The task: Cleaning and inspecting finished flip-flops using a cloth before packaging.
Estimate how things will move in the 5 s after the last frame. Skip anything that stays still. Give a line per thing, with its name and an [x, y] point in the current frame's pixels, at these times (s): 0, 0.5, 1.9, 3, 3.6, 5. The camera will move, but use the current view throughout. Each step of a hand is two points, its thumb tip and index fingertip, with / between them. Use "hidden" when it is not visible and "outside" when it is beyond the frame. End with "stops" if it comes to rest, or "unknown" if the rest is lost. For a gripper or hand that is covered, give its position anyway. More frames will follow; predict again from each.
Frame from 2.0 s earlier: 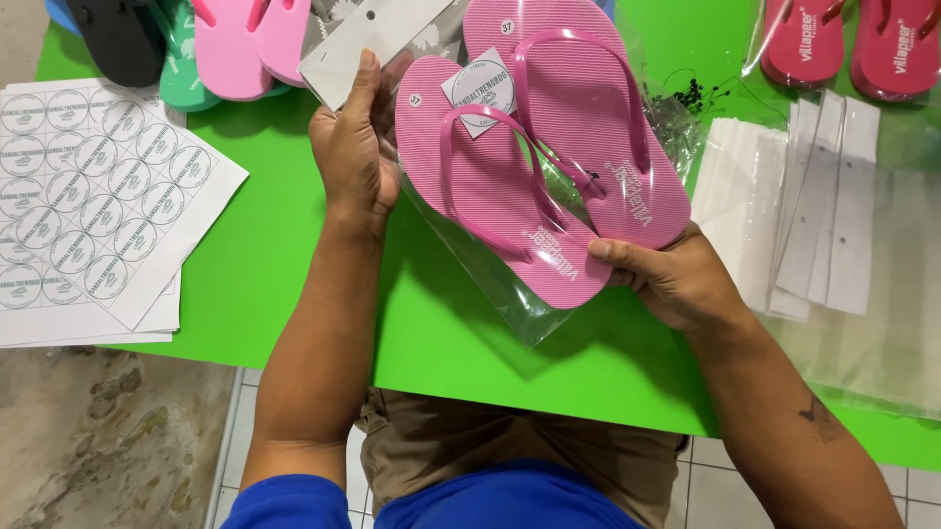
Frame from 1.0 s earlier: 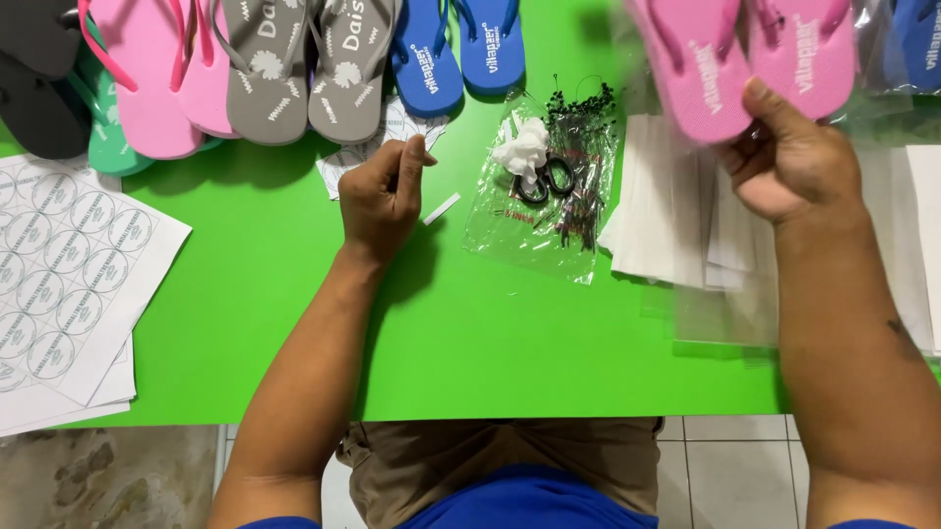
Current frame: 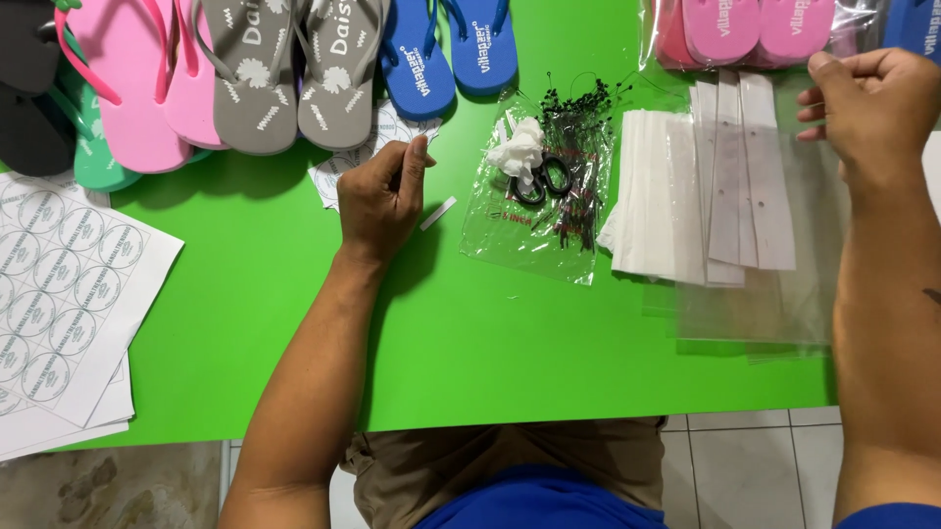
bagged pair of pink flip-flops: [757, 23] [753, 16] [618, 42] stops
left hand: [421, 149]/[426, 169] [422, 149]/[426, 169] [468, 192]/[452, 208] [467, 195]/[456, 206] [463, 193]/[452, 209] [521, 164]/[487, 121]
right hand: [816, 52]/[830, 74] [722, 36]/[764, 15] [501, 288]/[526, 298] [502, 295]/[531, 298] [507, 293]/[529, 295] [499, 289]/[524, 291]

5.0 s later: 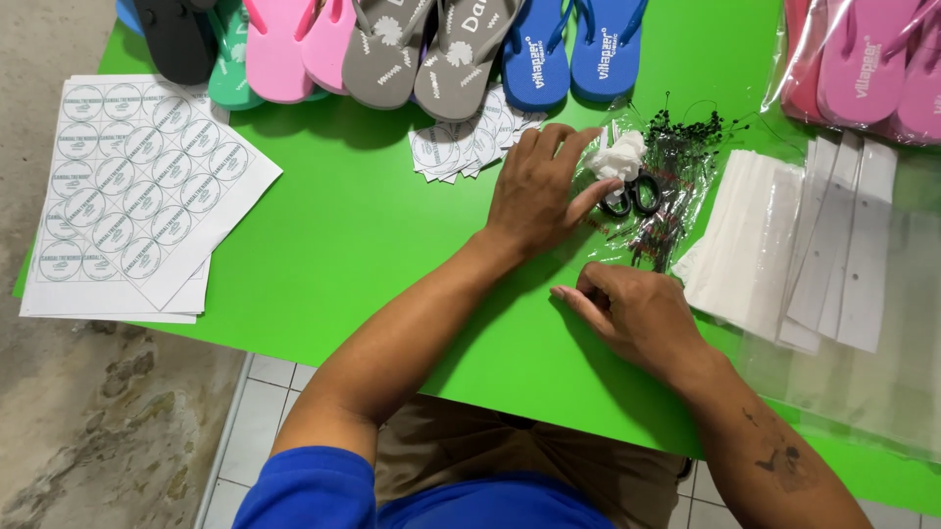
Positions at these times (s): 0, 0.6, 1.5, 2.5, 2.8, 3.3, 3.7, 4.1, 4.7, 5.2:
crumpled white cloth: [619, 159] [664, 245] [659, 278] [649, 282] [633, 294] [691, 229] [668, 249] [686, 280] [666, 274] [650, 270]
gray Daisy flip-flop: [387, 37] [387, 37] [395, 37] [614, 189] [587, 204] [593, 261] [602, 289] [615, 261] [618, 260] [596, 240]
left hand: [616, 176]/[595, 127] [639, 240]/[655, 228] [389, 77]/[377, 96] [565, 159]/[580, 133] [593, 168]/[583, 163] [604, 220]/[605, 214] [623, 245]/[626, 232] [642, 255]/[636, 232] [648, 244]/[651, 246] [623, 216]/[621, 223]
right hand: [562, 291]/[585, 301] [651, 231]/[641, 210] [616, 262]/[616, 271] [586, 272]/[596, 292] [582, 288]/[575, 299] [705, 210]/[703, 200] [672, 228]/[652, 213] [696, 213]/[684, 276] [696, 204]/[668, 275] [671, 213]/[637, 258]

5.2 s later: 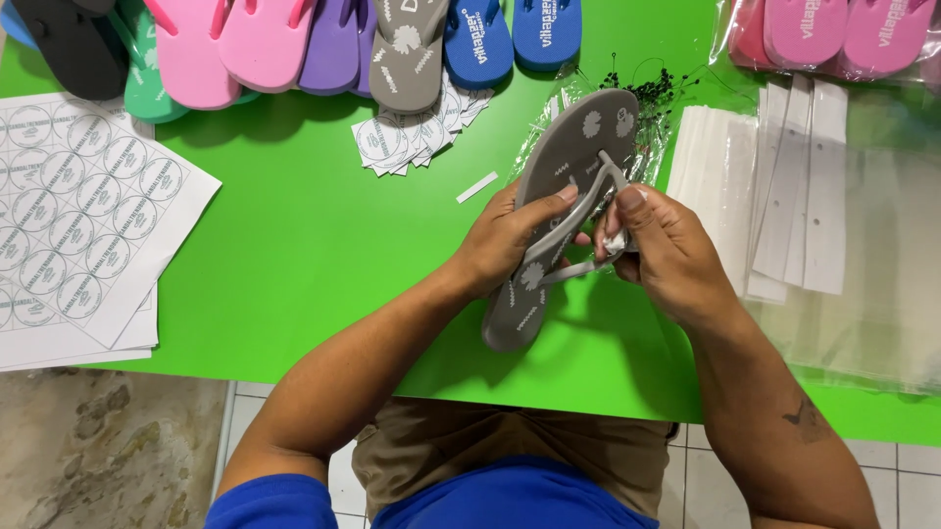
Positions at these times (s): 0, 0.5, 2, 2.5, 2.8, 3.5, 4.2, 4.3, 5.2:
crumpled white cloth: [616, 242] [622, 243] [563, 219] [613, 181] [655, 179] [617, 218] [607, 217] [637, 215] [583, 224]
gray Daisy flip-flop: [559, 217] [558, 221] [528, 195] [553, 219] [562, 232] [540, 211] [530, 197] [532, 194] [544, 223]
left hand: [581, 191]/[581, 198] [580, 193]/[578, 198] [532, 156]/[533, 167] [576, 180]/[576, 191] [576, 201]/[590, 202] [535, 171]/[542, 197] [500, 129]/[551, 165] [503, 129]/[553, 162] [567, 174]/[566, 142]
right hand: [629, 183]/[601, 232] [640, 180]/[612, 235] [558, 236]/[557, 217] [606, 190]/[614, 176] [674, 167]/[677, 142] [614, 207]/[581, 224] [591, 215]/[593, 227] [662, 197]/[615, 206] [576, 243]/[581, 211]

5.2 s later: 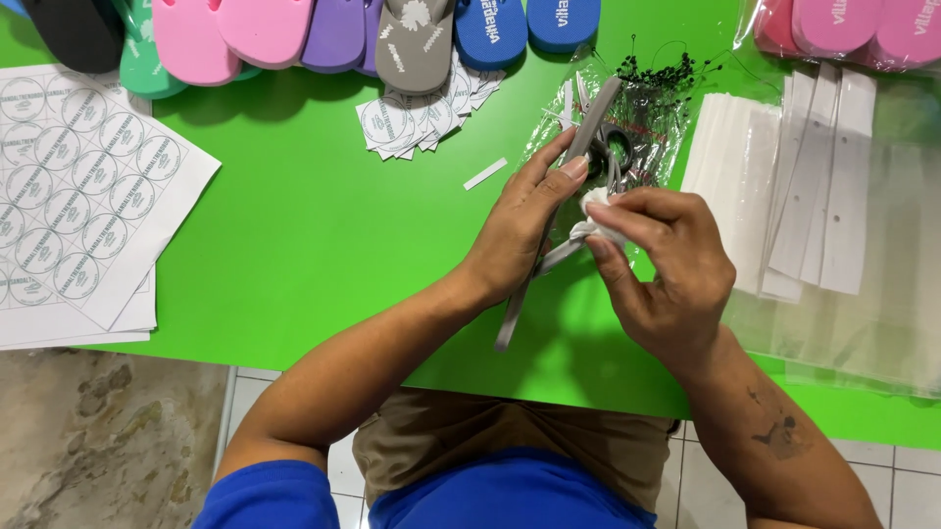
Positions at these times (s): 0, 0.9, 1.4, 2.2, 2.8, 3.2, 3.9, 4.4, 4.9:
crumpled white cloth: [598, 216] [637, 197] [583, 250] [546, 258] [678, 188] [690, 148] [659, 182] [654, 196] [707, 160]
gray Daisy flip-flop: [556, 213] [592, 203] [567, 195] [558, 183] [584, 202] [602, 243] [596, 256] [590, 267] [593, 248]
left hand: [584, 162]/[581, 128] [592, 189]/[591, 118] [550, 162]/[572, 122] [514, 135]/[576, 159] [584, 174]/[612, 177] [623, 259]/[625, 225] [621, 272]/[624, 240] [622, 276]/[623, 256] [596, 181]/[627, 218]
right hand: [590, 235]/[597, 202] [655, 203]/[630, 183] [603, 253]/[578, 229] [554, 263]/[539, 259] [693, 183]/[697, 166] [703, 154]/[722, 148] [658, 181]/[680, 173] [661, 191]/[666, 183] [702, 160]/[730, 153]

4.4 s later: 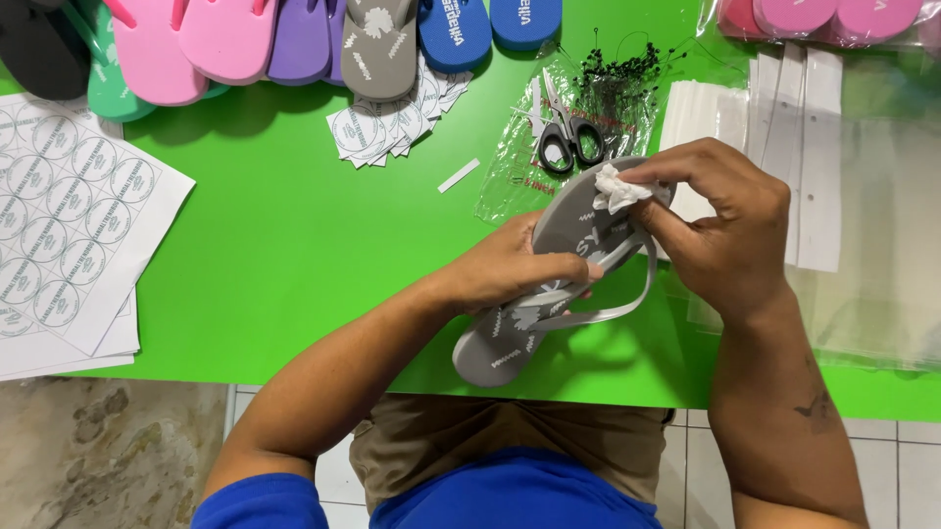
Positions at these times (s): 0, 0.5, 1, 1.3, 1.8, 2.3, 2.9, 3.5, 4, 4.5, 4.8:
crumpled white cloth: [619, 190] [669, 150] [640, 172] [620, 181] [660, 145] [549, 180] [526, 214] [514, 248] [504, 250] [542, 238] [566, 213]
gray Daisy flip-flop: [563, 264] [564, 245] [559, 229] [556, 223] [542, 207] [540, 206] [531, 180] [479, 154] [479, 154] [467, 146] [470, 151]
left hand: [592, 271]/[596, 251] [560, 179]/[597, 214] [528, 153]/[597, 175] [525, 153]/[590, 178] [506, 143]/[567, 172] [510, 158]/[568, 149] [478, 145]/[550, 134] [425, 114]/[512, 127] [424, 117]/[502, 125] [392, 108]/[490, 113] [429, 106]/[495, 111]
right hand: [626, 184]/[629, 176] [665, 151]/[690, 143] [638, 175]/[664, 160] [602, 180]/[638, 175] [638, 142]/[676, 141] [559, 191]/[562, 177] [538, 223]/[544, 205] [518, 252]/[527, 238] [517, 261]/[509, 242] [551, 238]/[548, 229] [562, 215]/[572, 201]

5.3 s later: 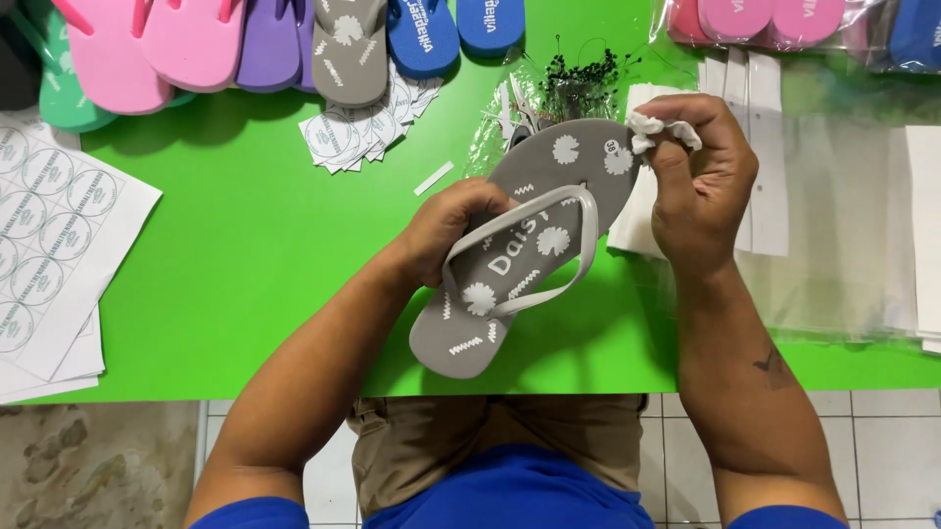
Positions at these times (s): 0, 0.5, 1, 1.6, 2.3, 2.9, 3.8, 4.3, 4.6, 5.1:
crumpled white cloth: [660, 132] [622, 135] [552, 204] [539, 259] [577, 196] [659, 158] [537, 247] [576, 193] [651, 159] [592, 195]
gray Daisy flip-flop: [525, 244] [511, 224] [483, 182] [425, 136] [526, 307] [503, 257] [436, 150] [418, 126] [473, 137] [505, 315]
left hand: [511, 205]/[505, 209] [495, 189]/[503, 195] [466, 130]/[486, 127] [376, 91]/[408, 89] [550, 256]/[532, 272] [508, 195]/[523, 208] [378, 94]/[416, 100] [300, 112]/[356, 63] [282, 61]/[411, 32] [560, 256]/[551, 287]
right hand: [660, 132]/[647, 120] [617, 132]/[627, 126] [531, 200]/[548, 186] [537, 250]/[532, 241] [576, 204]/[555, 209] [651, 168]/[635, 153] [527, 244]/[529, 234] [542, 196]/[560, 174] [628, 151]/[633, 140] [576, 202]/[556, 207]

